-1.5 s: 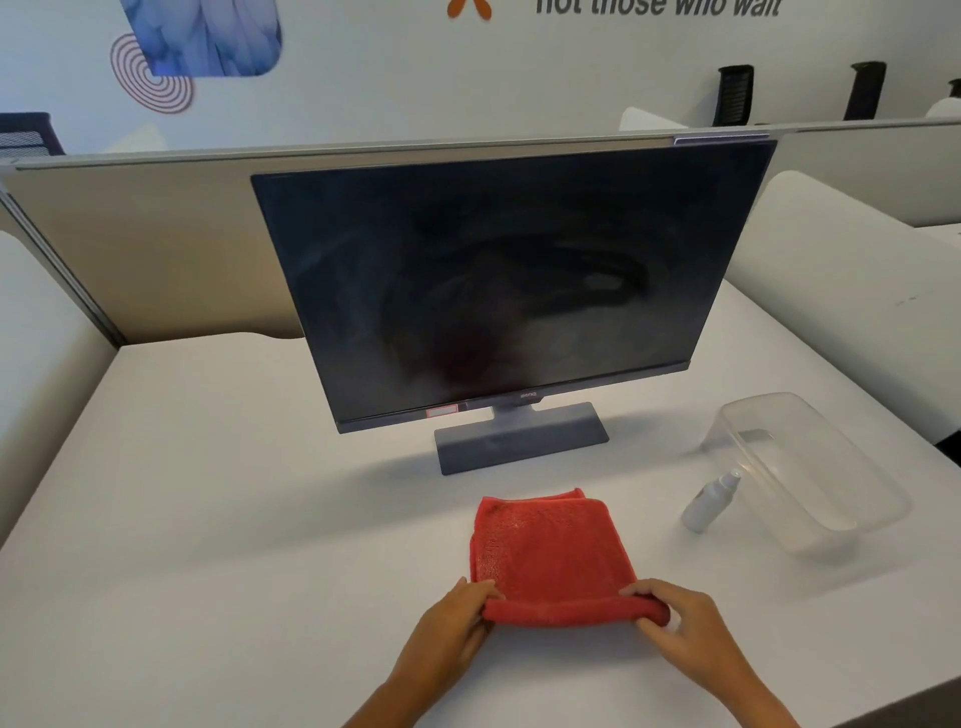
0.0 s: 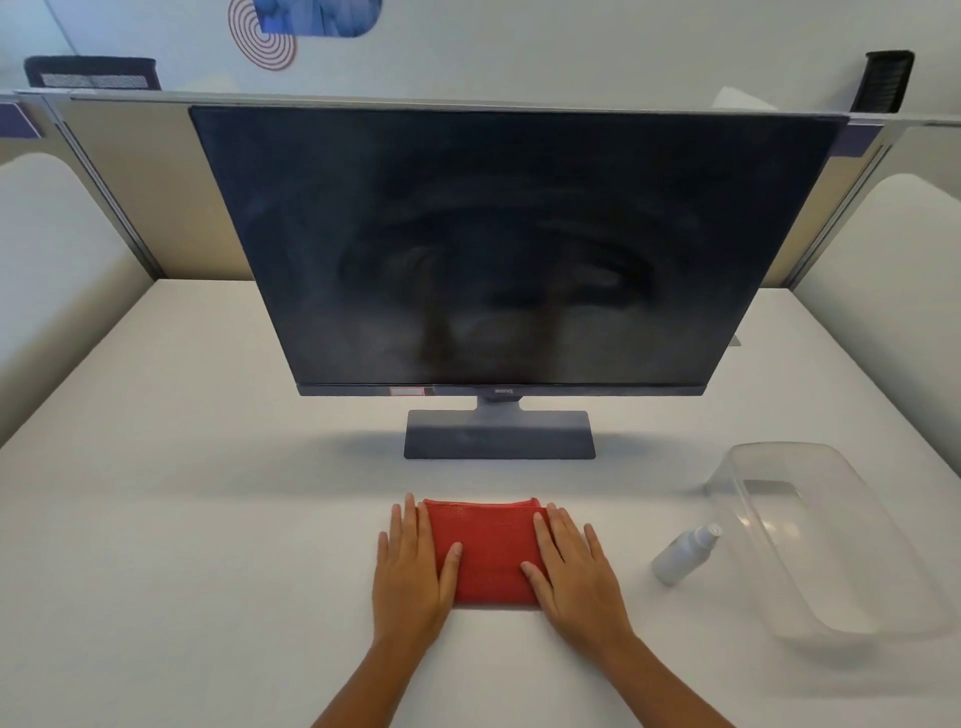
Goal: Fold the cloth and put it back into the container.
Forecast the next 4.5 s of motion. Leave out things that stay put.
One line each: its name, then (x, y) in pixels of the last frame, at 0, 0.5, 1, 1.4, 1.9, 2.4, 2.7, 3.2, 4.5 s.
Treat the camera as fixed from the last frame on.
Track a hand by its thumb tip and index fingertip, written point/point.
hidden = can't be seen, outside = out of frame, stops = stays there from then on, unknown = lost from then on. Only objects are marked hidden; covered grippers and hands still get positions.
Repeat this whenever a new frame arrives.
red cloth: (486, 552) (506, 552) (584, 485) outside (865, 561) (860, 576) (896, 590) stops
small white spray bottle: (685, 555) (685, 555) (685, 555) (685, 555) (685, 555) (685, 555) (685, 555) (679, 559) (783, 501)
left hand: (451, 538)/(413, 498) (456, 534)/(403, 500) (469, 453)/(472, 451) (511, 505)/(501, 481) (519, 518)/(510, 492) (518, 518)/(509, 491) (533, 520)/(508, 480) (534, 532)/(511, 484) (533, 523)/(513, 484)
right hand: (531, 551)/(544, 522) (454, 635)/(472, 546) (598, 454)/(594, 439) outside (799, 586)/(799, 558) (826, 577)/(789, 563) (736, 502)/(736, 475) (693, 552)/(681, 531) (787, 483)/(817, 445)

